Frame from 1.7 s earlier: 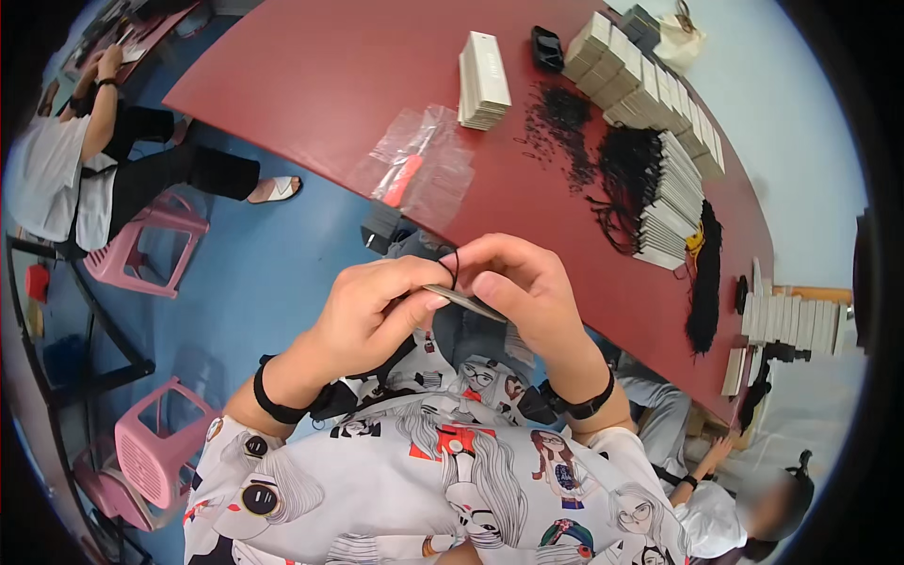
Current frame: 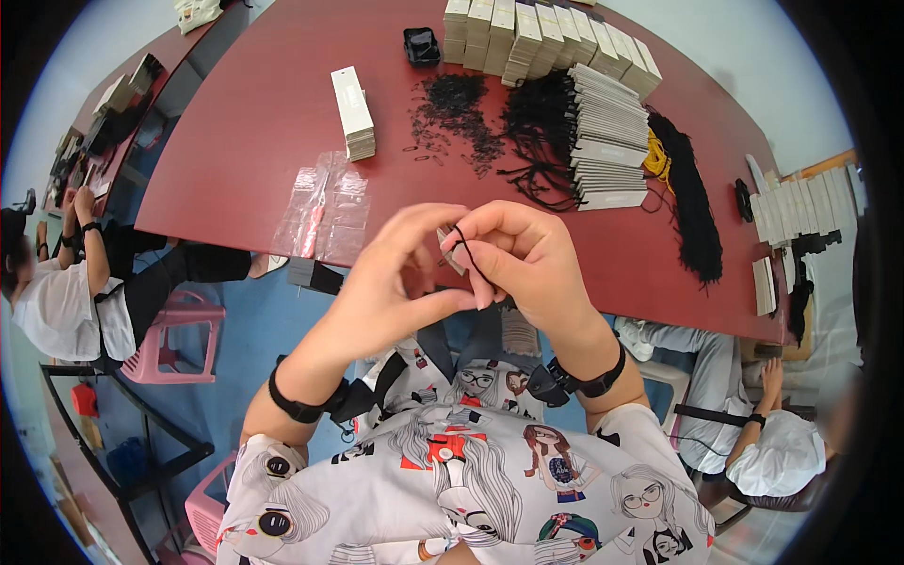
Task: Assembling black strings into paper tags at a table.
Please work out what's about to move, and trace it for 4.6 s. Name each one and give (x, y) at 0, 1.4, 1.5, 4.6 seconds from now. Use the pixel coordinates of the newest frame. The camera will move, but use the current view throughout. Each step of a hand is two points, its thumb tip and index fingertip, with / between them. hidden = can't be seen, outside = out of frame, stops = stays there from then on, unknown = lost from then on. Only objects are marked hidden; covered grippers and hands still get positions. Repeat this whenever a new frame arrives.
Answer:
white paper tag: (453, 251) (517, 272) (535, 259) (612, 201)
black string: (465, 249) (437, 226) (434, 203) hidden
left hand: (453, 286)/(451, 219) (458, 252)/(472, 279) (438, 217)/(462, 244) (123, 397)/(84, 347)
right hand: (465, 249)/(452, 244) (526, 291)/(520, 287) (548, 276)/(559, 271) unknown

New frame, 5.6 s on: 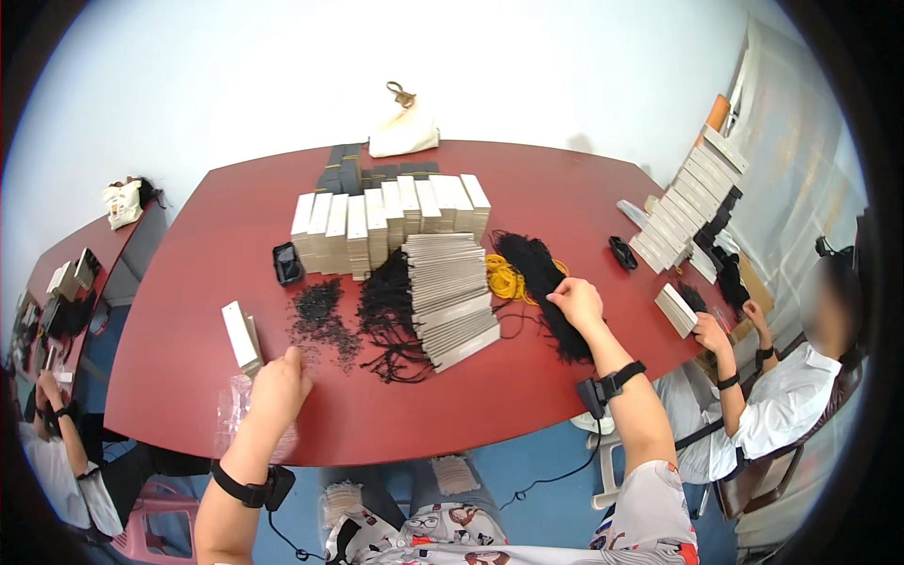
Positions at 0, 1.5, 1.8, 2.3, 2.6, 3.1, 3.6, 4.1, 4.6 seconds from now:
black string: hidden (437, 383) (423, 386) (369, 402) (370, 400) (351, 419) (339, 470) (328, 464) (343, 453)
left hand: (299, 374)/(296, 368) (306, 465)/(305, 459) (302, 466)/(303, 463) (296, 464)/(295, 458) (297, 462)/(298, 456) (322, 448)/(320, 432) (329, 475)/(321, 461) (320, 468)/(315, 463) (323, 466)/(294, 427)
right hand: (552, 298)/(560, 297) (462, 399)/(466, 386) (416, 435)/(416, 426) (382, 403)/(381, 395) (385, 402)/(384, 393) (363, 421)/(362, 413) (343, 470)/(347, 463) (332, 469)/(331, 458) (327, 457)/(326, 453)

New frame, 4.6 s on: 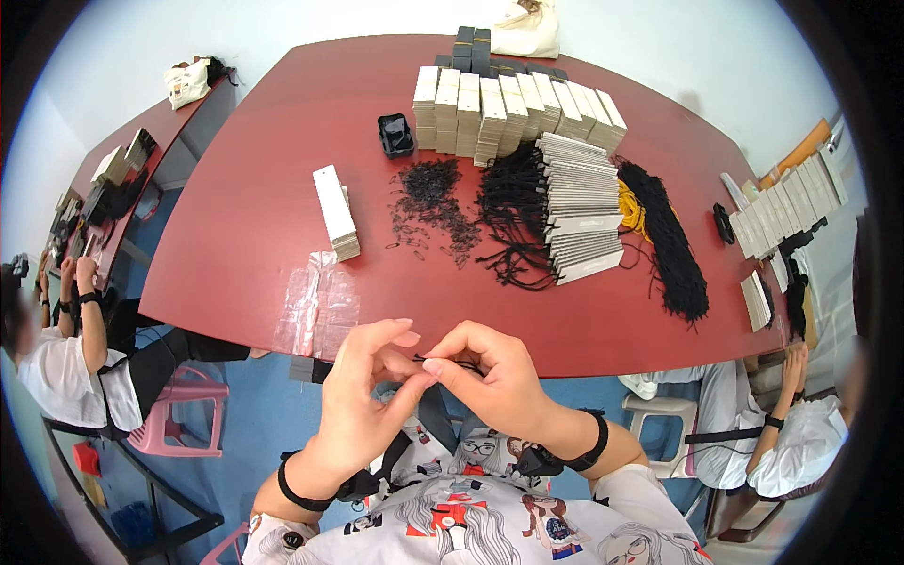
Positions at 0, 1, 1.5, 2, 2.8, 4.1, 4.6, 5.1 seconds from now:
black string: (449, 363) (440, 335) (461, 355) (436, 364) (453, 370) (427, 351) (426, 374) (435, 387)
left hand: (422, 377)/(400, 324) (418, 348)/(420, 337) (420, 356)/(417, 342) (424, 377)/(422, 371) (415, 365)/(415, 360) (424, 368)/(424, 358) (417, 373)/(411, 368) (425, 390)/(419, 381)
right hand: (434, 367)/(432, 362) (447, 341)/(451, 338) (449, 355)/(457, 351) (447, 366)/(446, 358) (438, 373)/(437, 369) (436, 361)/(441, 357) (452, 375)/(442, 363) (447, 389)/(448, 375)

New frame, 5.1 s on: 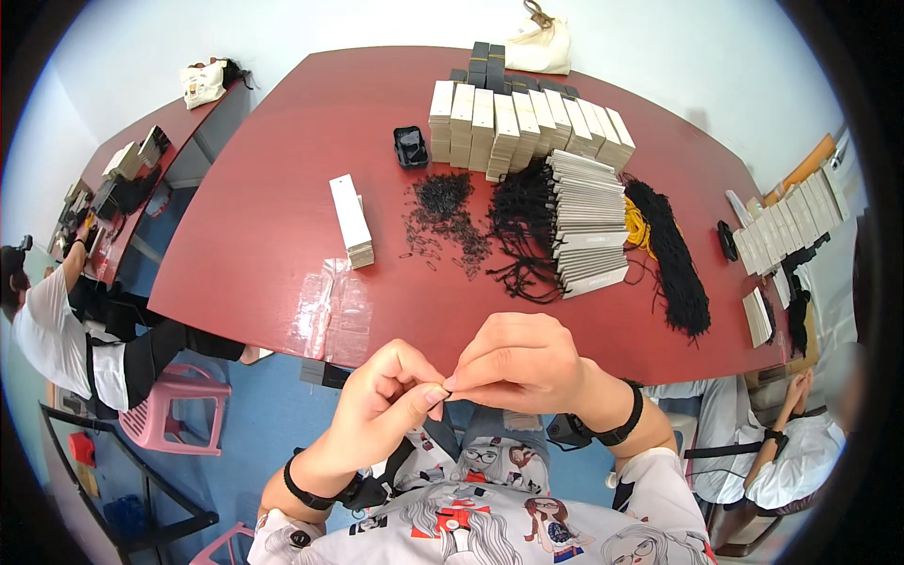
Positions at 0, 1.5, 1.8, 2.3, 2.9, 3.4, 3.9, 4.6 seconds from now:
black string: (446, 391) (414, 369) (421, 365) (405, 382) (413, 374) stops
left hand: (436, 393)/(431, 385) (430, 373)/(430, 364) (428, 367)/(429, 359) (429, 379)/(428, 370) (430, 379)/(426, 361) (430, 379)/(429, 362) (427, 379)/(425, 364) (426, 376)/(421, 369)
right hand: (458, 393)/(461, 379) (450, 362)/(450, 360) (456, 377)/(464, 361) (448, 378)/(455, 368) (450, 359)/(441, 369) (460, 349)/(446, 370) (449, 368)/(446, 368) (446, 361)/(446, 370)

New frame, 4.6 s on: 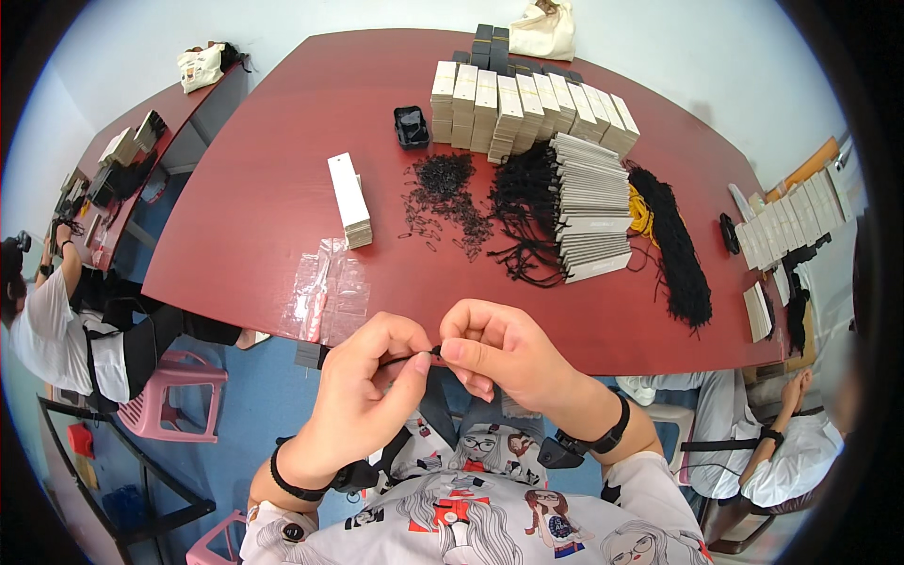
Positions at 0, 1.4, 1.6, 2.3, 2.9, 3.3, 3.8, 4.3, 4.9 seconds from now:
black string: (411, 356) (384, 368) (328, 393) (273, 403) (302, 416) (320, 376) (333, 376) (340, 383) (330, 380)
white paper tag: (347, 189) (347, 189) (347, 189) (347, 158) (353, 376) stops
left hand: (426, 360)/(421, 353) (354, 392)/(363, 375) (294, 442)/(298, 436) (259, 423)/(259, 419) (304, 414)/(287, 406) (329, 376)/(308, 379) (329, 394)/(328, 377) (354, 386)/(333, 377) (331, 387)/(335, 379)
right hand: (447, 345)/(447, 354) (400, 363)/(415, 380) (371, 324)/(390, 343) (352, 185)/(388, 180) (382, 386)/(386, 376) (375, 386)/(381, 375) stops

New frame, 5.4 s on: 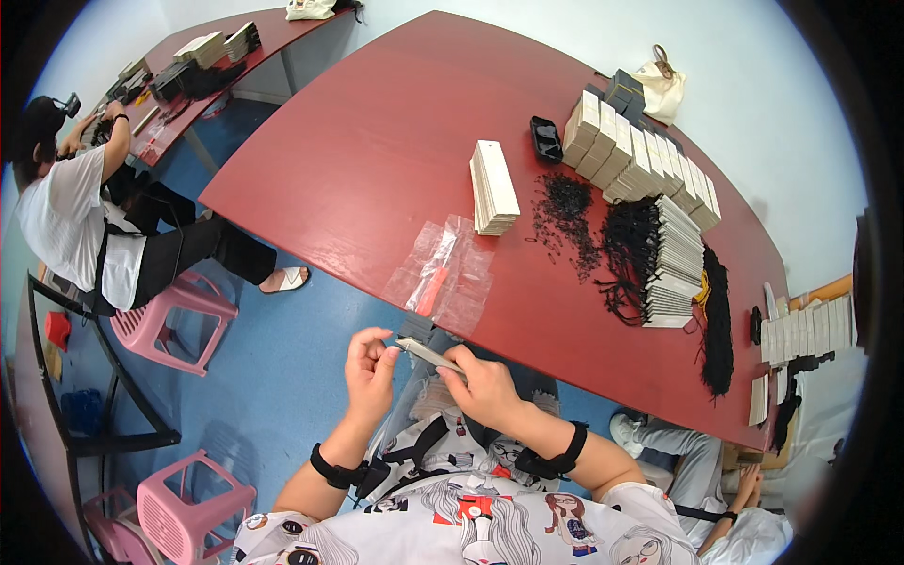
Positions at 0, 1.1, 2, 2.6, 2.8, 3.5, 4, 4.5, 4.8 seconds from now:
black string: (391, 347) (397, 355) (555, 400) (597, 364) (594, 351) (562, 371) (585, 354) (630, 347) (618, 315)
white paper tag: (428, 355) (410, 383) (572, 425) (626, 377) (634, 367) (632, 359) (631, 353) (615, 384) (651, 415)
left hand: (394, 347)/(389, 338) (384, 375)/(395, 365) (518, 395)/(522, 394) (531, 366)/(539, 360) (524, 358)/(536, 352) (553, 359)/(557, 311) (566, 386)/(576, 313) (580, 388)/(588, 353) (599, 383)/(607, 345)
right hand: (443, 372)/(449, 363) (416, 398)/(421, 383) (576, 390)/(569, 389) (639, 360)/(636, 343) (642, 350)/(640, 327) (564, 370)/(594, 341) (590, 358)/(614, 312) (677, 335)/(681, 328) (647, 343)/(664, 298)

